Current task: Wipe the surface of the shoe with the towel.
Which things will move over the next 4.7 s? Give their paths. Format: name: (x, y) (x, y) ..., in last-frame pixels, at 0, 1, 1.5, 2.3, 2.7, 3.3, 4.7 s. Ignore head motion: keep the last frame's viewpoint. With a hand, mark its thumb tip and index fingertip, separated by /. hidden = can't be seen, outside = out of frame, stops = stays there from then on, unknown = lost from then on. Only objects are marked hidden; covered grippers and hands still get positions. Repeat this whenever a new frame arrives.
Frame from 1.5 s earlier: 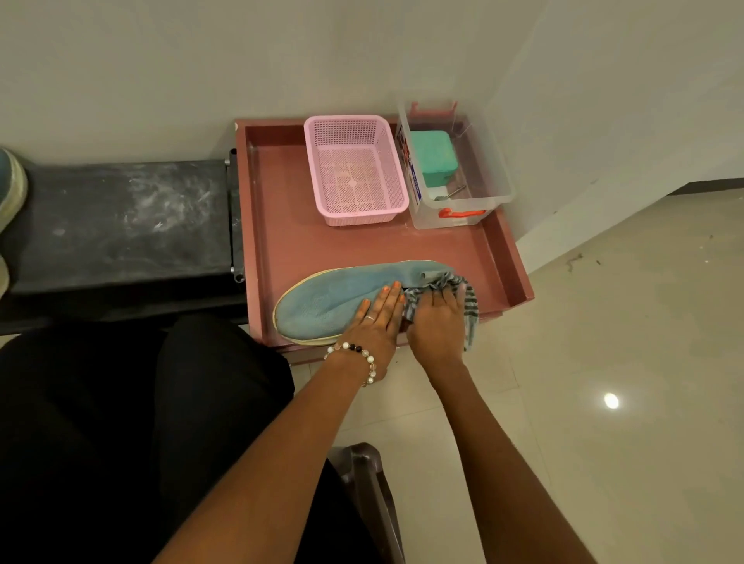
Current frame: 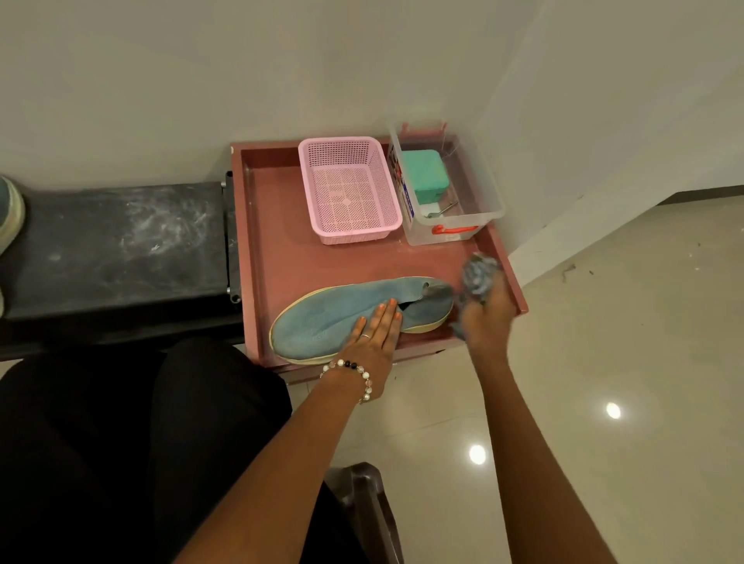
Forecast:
blue slip-on shoe: (360, 312) (359, 313) (359, 312) (363, 310) (366, 313) (375, 321) (386, 312)
blue checked towel: (477, 283) (440, 299) (459, 259) (485, 319) (446, 334) (457, 315) (354, 333)
left hand: (377, 363)/(395, 306) (377, 368)/(394, 312) (374, 366)/(394, 305) (366, 332)/(381, 305) (312, 338)/(329, 292) (330, 370)/(351, 319) (297, 342)/(317, 283)
right hand: (468, 298)/(470, 271) (407, 325)/(409, 315) (452, 275)/(458, 255) (503, 325)/(508, 293) (444, 344)/(458, 316) (453, 334)/(464, 298) (366, 379)/(338, 324)

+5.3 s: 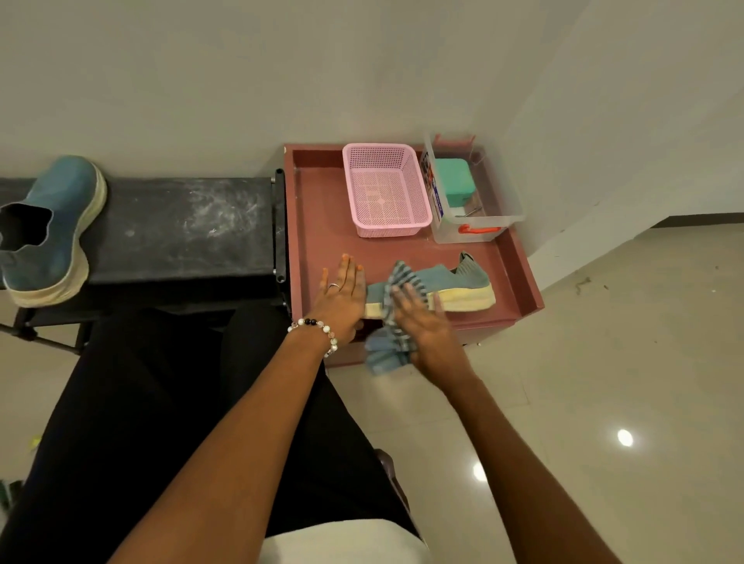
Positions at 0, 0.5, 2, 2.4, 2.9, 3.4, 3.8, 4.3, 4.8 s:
blue slip-on shoe: (418, 288) (416, 283) (417, 273) (409, 270) (411, 272) (406, 274) (410, 275) stops
blue checked towel: (396, 316) (385, 320) (396, 296) (410, 275) (451, 284) (429, 286) (473, 286) (452, 294) (472, 315)
left hand: (350, 320)/(355, 264) (353, 315)/(352, 262) (352, 315)/(353, 262) (353, 309)/(368, 254) (384, 288)/(396, 260) (377, 291)/(387, 268) (382, 294)/(389, 278) (381, 297)/(392, 281) (383, 301)/(391, 288)
right hand: (408, 341)/(395, 298) (408, 339)/(384, 297) (412, 326)/(384, 288) (408, 322)/(406, 271) (467, 312)/(450, 275) (434, 307)/(428, 281) (476, 282)/(480, 262) (452, 304)/(448, 281) (494, 289)/(492, 285)

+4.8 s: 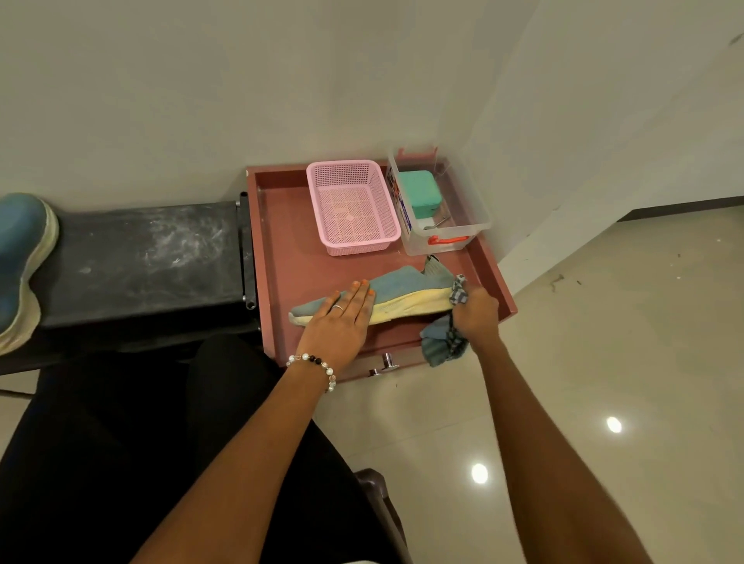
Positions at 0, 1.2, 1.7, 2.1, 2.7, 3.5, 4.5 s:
blue slip-on shoe: (381, 295) (372, 310) (369, 309) (371, 308) (371, 305) (347, 310) (373, 302)
blue checked towel: (448, 327) (424, 329) (439, 319) (408, 318) (436, 354) (405, 334) (471, 273)
left hand: (355, 321)/(363, 307) (331, 350)/(353, 320) (331, 351)/(354, 320) (332, 350)/(357, 316) (323, 369)/(332, 346) (383, 324)/(391, 336) (351, 306)/(355, 299)
right hand: (466, 298)/(464, 295) (402, 348)/(415, 320) (417, 350)/(418, 332) (404, 351)/(406, 316) (457, 353)/(449, 339) (426, 329)/(412, 315) (469, 268)/(482, 263)

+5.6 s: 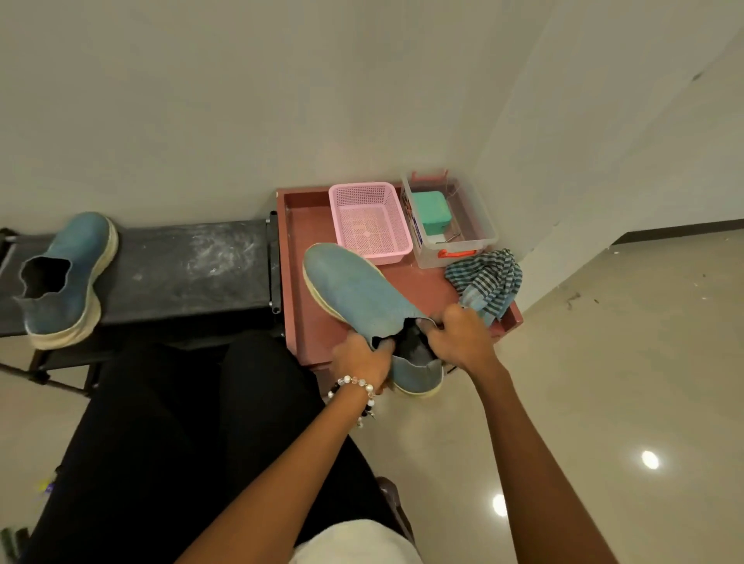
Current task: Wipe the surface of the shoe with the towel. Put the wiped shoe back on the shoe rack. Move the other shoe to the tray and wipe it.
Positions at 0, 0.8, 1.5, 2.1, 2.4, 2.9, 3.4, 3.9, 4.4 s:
blue slip-on shoe: (370, 312) (166, 234) (179, 262) (181, 269) stops
blue slip-on shoe: (66, 279) (66, 279) (66, 279) (75, 274) (69, 270) (237, 186) (388, 302) stops
blue checked towel: (486, 281) (486, 281) (486, 281) (486, 281) (486, 281) (486, 281) (486, 281) (488, 280) (488, 300)
left hand: (396, 336)/(377, 355) (125, 256)/(128, 269) (135, 275)/(148, 289) (34, 291)/(17, 322) outside/(3, 326) (116, 226)/(126, 249) (341, 308)/(328, 275) (340, 334)/(349, 287) (345, 344)/(352, 292)
right hand: (418, 321)/(437, 340) (183, 244)/(193, 264) (193, 267)/(197, 284) (37, 275)/(70, 284) (41, 274)/(65, 277) (205, 222)/(217, 210) (383, 315)/(384, 311) (466, 293)/(473, 297) (473, 311)/(494, 291)

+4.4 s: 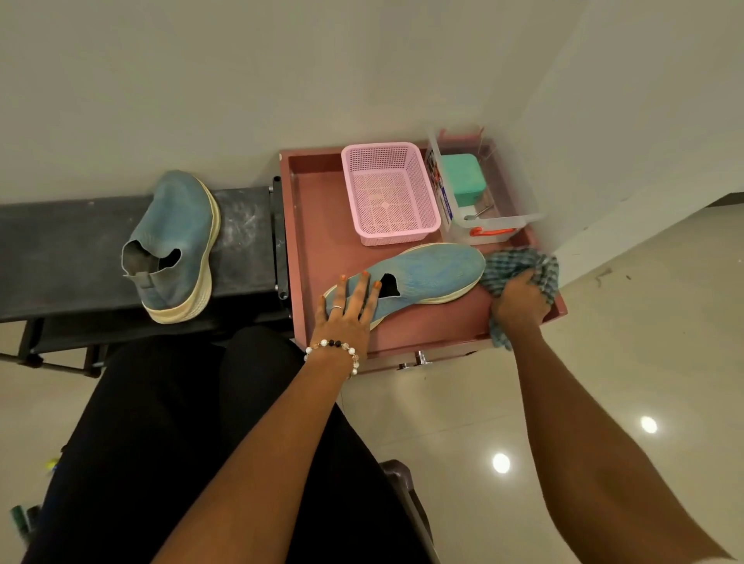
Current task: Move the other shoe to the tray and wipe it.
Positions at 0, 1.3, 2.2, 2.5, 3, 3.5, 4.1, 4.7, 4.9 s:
blue slip-on shoe: (407, 281) (405, 296) (443, 301) (443, 301) (443, 301) (444, 306) (442, 301) stops
blue checked towel: (521, 283) (392, 292) (469, 293) (425, 313) (421, 324) (435, 332) (409, 328) (410, 334) (406, 336)
left hand: (362, 336)/(372, 278) (334, 311)/(354, 267) (386, 329)/(400, 269) (370, 308)/(397, 265) (370, 324)/(388, 265) (370, 335)/(390, 267) (381, 309)/(390, 267) (383, 307)/(388, 266) (374, 316)/(388, 264)
right hand: (508, 298)/(535, 276) (410, 305)/(399, 274) (476, 306)/(488, 274) (413, 344)/(405, 316) (435, 351)/(415, 321) (432, 355)/(411, 321) (395, 355)/(381, 327) (377, 349)/(382, 336) (419, 343)/(406, 331)

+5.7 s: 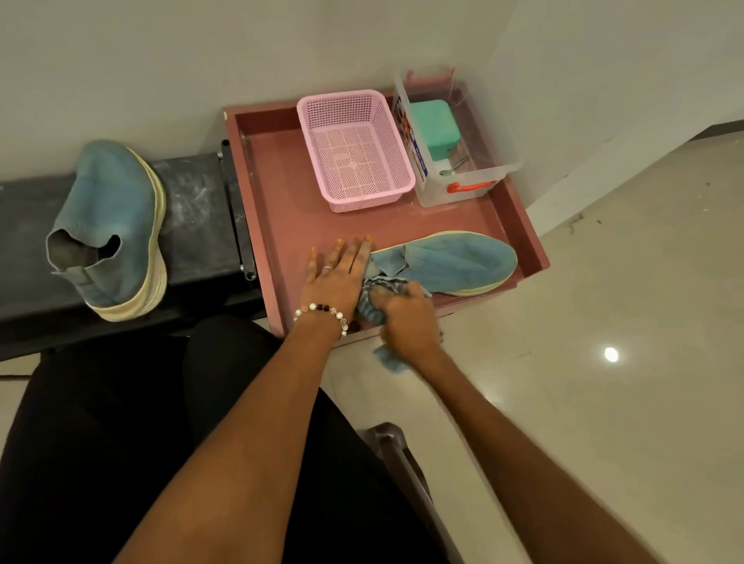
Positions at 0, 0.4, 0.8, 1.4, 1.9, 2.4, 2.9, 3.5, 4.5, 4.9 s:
blue checked towel: (388, 305) (388, 304) (387, 305) (419, 301) (401, 301) (428, 287) (453, 285) (422, 293) (458, 300) (423, 291)
left hand: (355, 279)/(363, 231) (356, 283)/(362, 231) (353, 278)/(362, 229) (356, 298)/(360, 231) (360, 279)/(363, 231) (366, 314)/(362, 232) stops
right hand: (382, 314)/(374, 295) (377, 310)/(370, 298) (375, 312)/(369, 296) (407, 298)/(391, 287) (376, 304)/(371, 292) (437, 288)/(441, 266) (455, 306)/(442, 277) (427, 312)/(402, 280) (438, 288)/(448, 275) (429, 302)/(403, 274)

